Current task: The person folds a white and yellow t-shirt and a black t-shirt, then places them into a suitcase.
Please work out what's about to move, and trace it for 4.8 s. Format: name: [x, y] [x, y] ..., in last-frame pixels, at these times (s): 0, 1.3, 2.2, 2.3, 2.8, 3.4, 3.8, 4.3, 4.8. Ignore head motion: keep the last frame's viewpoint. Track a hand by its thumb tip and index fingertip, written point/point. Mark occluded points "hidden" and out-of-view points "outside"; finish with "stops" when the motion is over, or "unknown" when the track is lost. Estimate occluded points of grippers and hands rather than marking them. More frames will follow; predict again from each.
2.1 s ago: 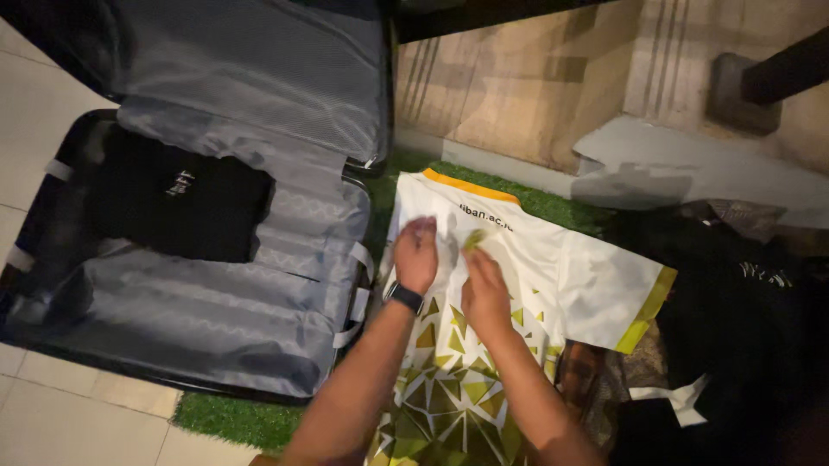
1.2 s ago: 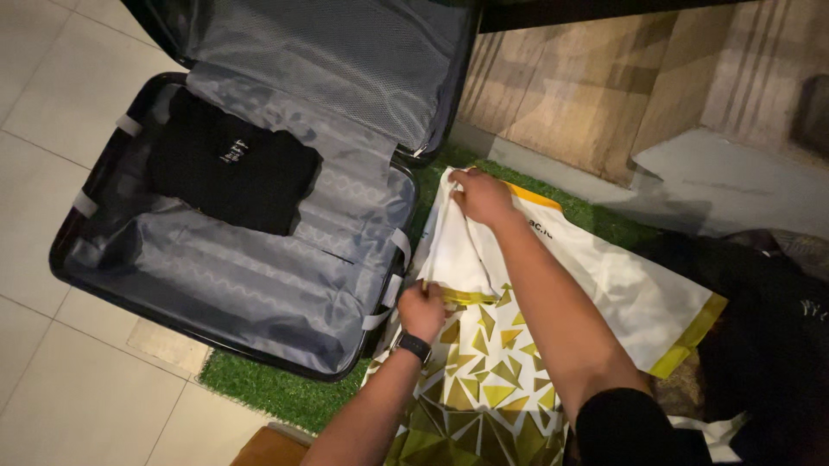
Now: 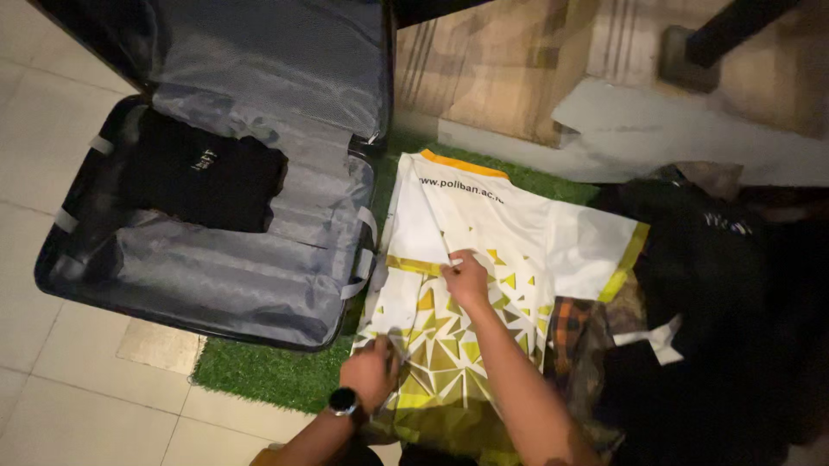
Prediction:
white and yellow t-shirt: [460, 298] [465, 316] [460, 307] [457, 307] [457, 296] [429, 290] [430, 284] [438, 282] [448, 282]
left hand: [396, 351]/[384, 341] [358, 453]/[358, 428] [514, 411]/[504, 407] [502, 416]/[494, 407] [487, 452]/[468, 428] [430, 452]/[424, 441] [434, 442]/[428, 436] [428, 383]/[411, 375] [452, 205]/[430, 199]
right hand: [441, 267]/[450, 258] [528, 447]/[534, 445] [512, 438]/[511, 435] [554, 386]/[551, 380] [604, 235]/[609, 221] [521, 159]/[517, 157] [518, 185]/[519, 178] [524, 188]/[525, 182] [528, 186]/[532, 181]

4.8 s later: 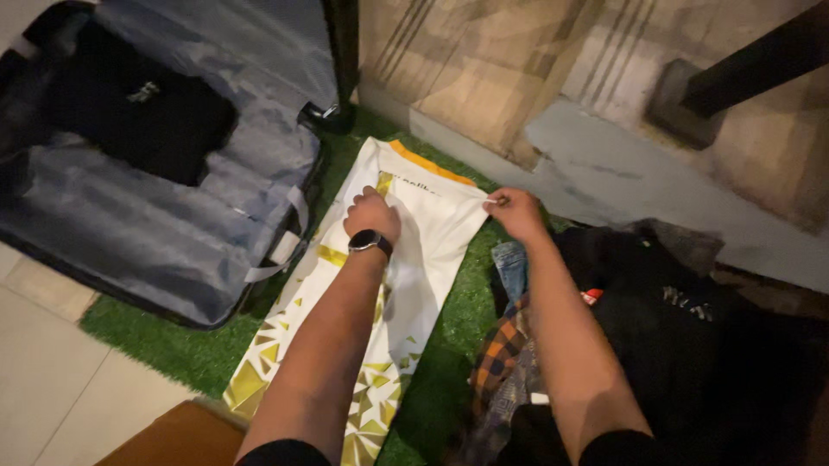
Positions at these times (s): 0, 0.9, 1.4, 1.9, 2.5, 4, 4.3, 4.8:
white and yellow t-shirt: [376, 291] [381, 296] [379, 297] [372, 297] [358, 304] [371, 318] [362, 351] [334, 388]
left hand: [394, 209]/[372, 198] [390, 192]/[380, 190] [391, 200]/[388, 193] [428, 307]/[432, 302] [360, 405]/[354, 382] [269, 435]/[280, 426] outside outside
right hand: [485, 205]/[491, 201] [486, 206]/[496, 201] [465, 222]/[469, 222] [479, 208]/[486, 205] [431, 235]/[438, 229] outside/[383, 462] outside outside

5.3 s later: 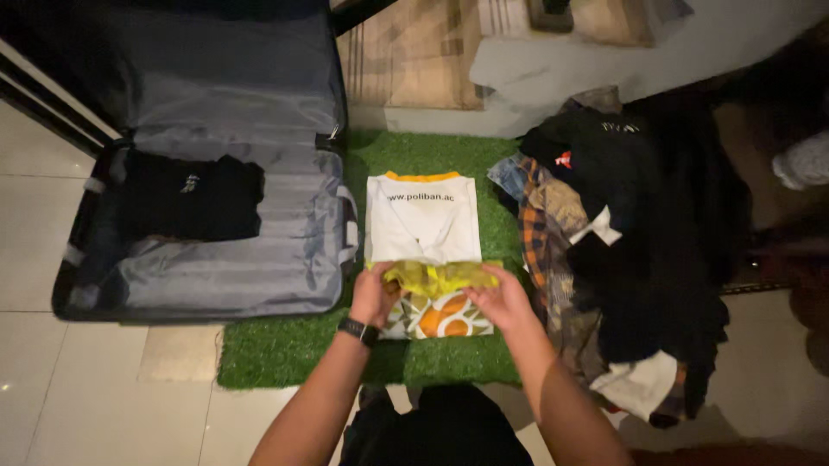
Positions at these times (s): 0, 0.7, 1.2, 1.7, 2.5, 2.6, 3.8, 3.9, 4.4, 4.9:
white and yellow t-shirt: [427, 259] [426, 244] [423, 246] [422, 240] [420, 255] [424, 265] [432, 296] [432, 297] [432, 297] [436, 305]
left hand: [388, 262]/[397, 261] [389, 209]/[375, 192] [369, 194]/[365, 189] [416, 235]/[402, 205] [365, 305]/[360, 307] [364, 314]/[358, 318] [401, 263]/[386, 236] [405, 262]/[392, 235] [418, 284]/[406, 253] [400, 387]/[399, 334]
right hand: [487, 267]/[477, 266] [469, 211]/[476, 211] [472, 201]/[476, 204] [450, 242]/[455, 228] [476, 300]/[480, 304] [483, 310]/[486, 312] [462, 261]/[473, 235] [461, 258]/[474, 234] [455, 277]/[470, 250] [476, 363]/[487, 329]

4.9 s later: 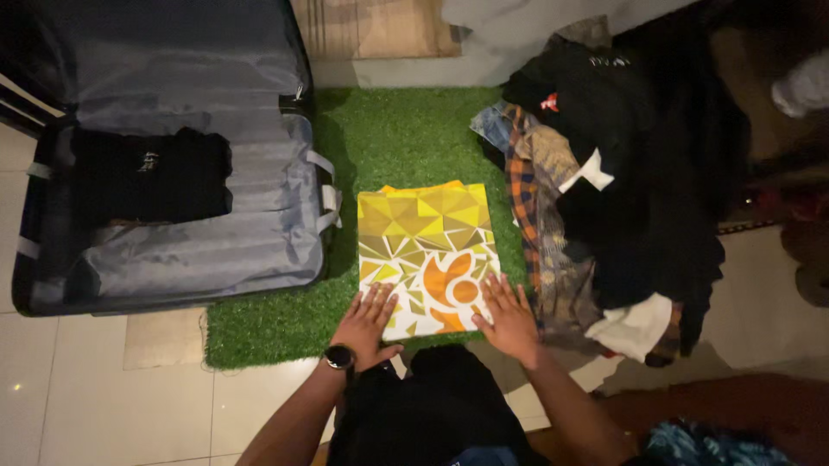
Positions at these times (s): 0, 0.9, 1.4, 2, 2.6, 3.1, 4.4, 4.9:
white and yellow t-shirt: [427, 261] [431, 260] [429, 262] [443, 300] [421, 273] stops
left hand: [399, 347]/[393, 295] [424, 342]/[399, 296] [374, 323]/[384, 298] [354, 252]/[356, 249] [369, 308]/[358, 305] [371, 321]/[364, 316] [420, 244]/[410, 214] [397, 239]/[375, 212]
right hand: [473, 315]/[482, 280] [490, 312]/[485, 301] [497, 324]/[491, 313] [550, 234]/[557, 218] [482, 311]/[491, 314] [494, 314]/[498, 311] [420, 254]/[425, 231] [457, 236]/[474, 210]

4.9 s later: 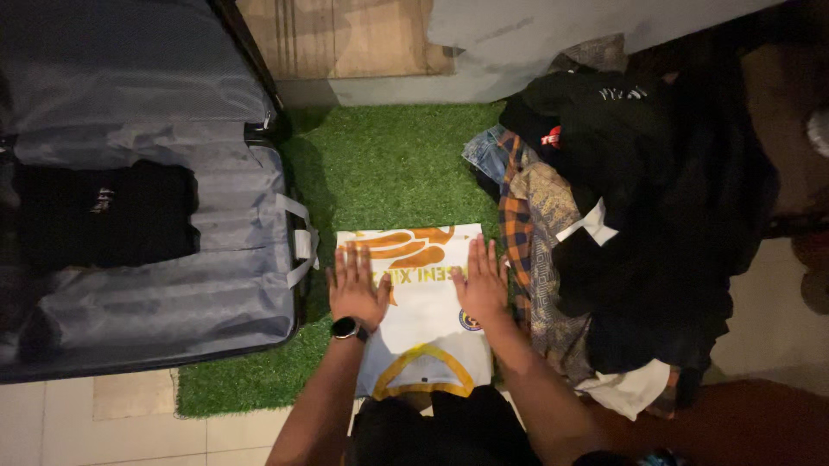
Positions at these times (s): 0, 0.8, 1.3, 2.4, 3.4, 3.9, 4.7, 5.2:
left hand: [386, 275]/[362, 245] [370, 266]/[351, 235] [398, 320]/[385, 285] [372, 380]/[359, 377] [371, 373]/[361, 374] [392, 348]/[381, 318] [368, 252]/[358, 226] [349, 244]/[343, 236]
right hand: [453, 269]/[473, 239] [452, 252]/[472, 223] [449, 301]/[462, 273] [498, 363]/[506, 365] [503, 358]/[508, 356] [448, 347]/[456, 317] [451, 251]/[463, 223] [472, 233]/[474, 224]

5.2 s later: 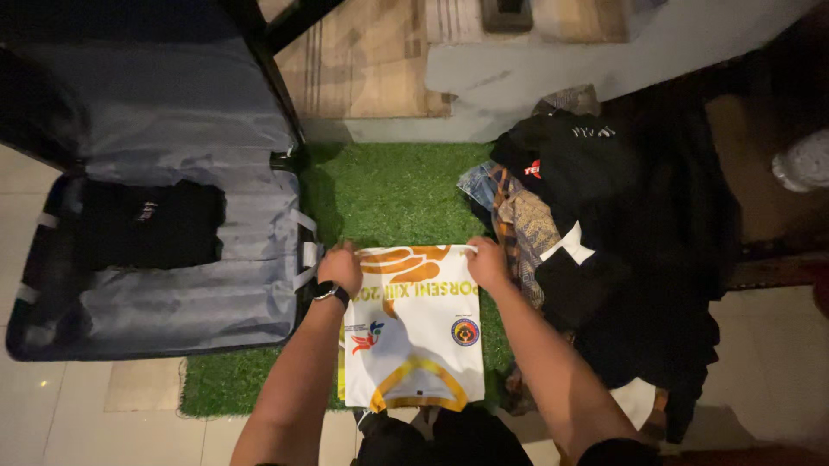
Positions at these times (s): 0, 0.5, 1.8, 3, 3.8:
white and yellow t-shirt: [411, 324] [406, 195] [408, 312] [409, 294] [412, 288]
left hand: [356, 256]/[351, 250] [308, 235]/[306, 231] [338, 346]/[338, 334] [344, 260]/[343, 255] [393, 294]/[380, 261]
right hand: [467, 253]/[470, 245] [517, 230]/[519, 218] [487, 343]/[485, 333] [464, 256]/[464, 252] [444, 280]/[460, 251]

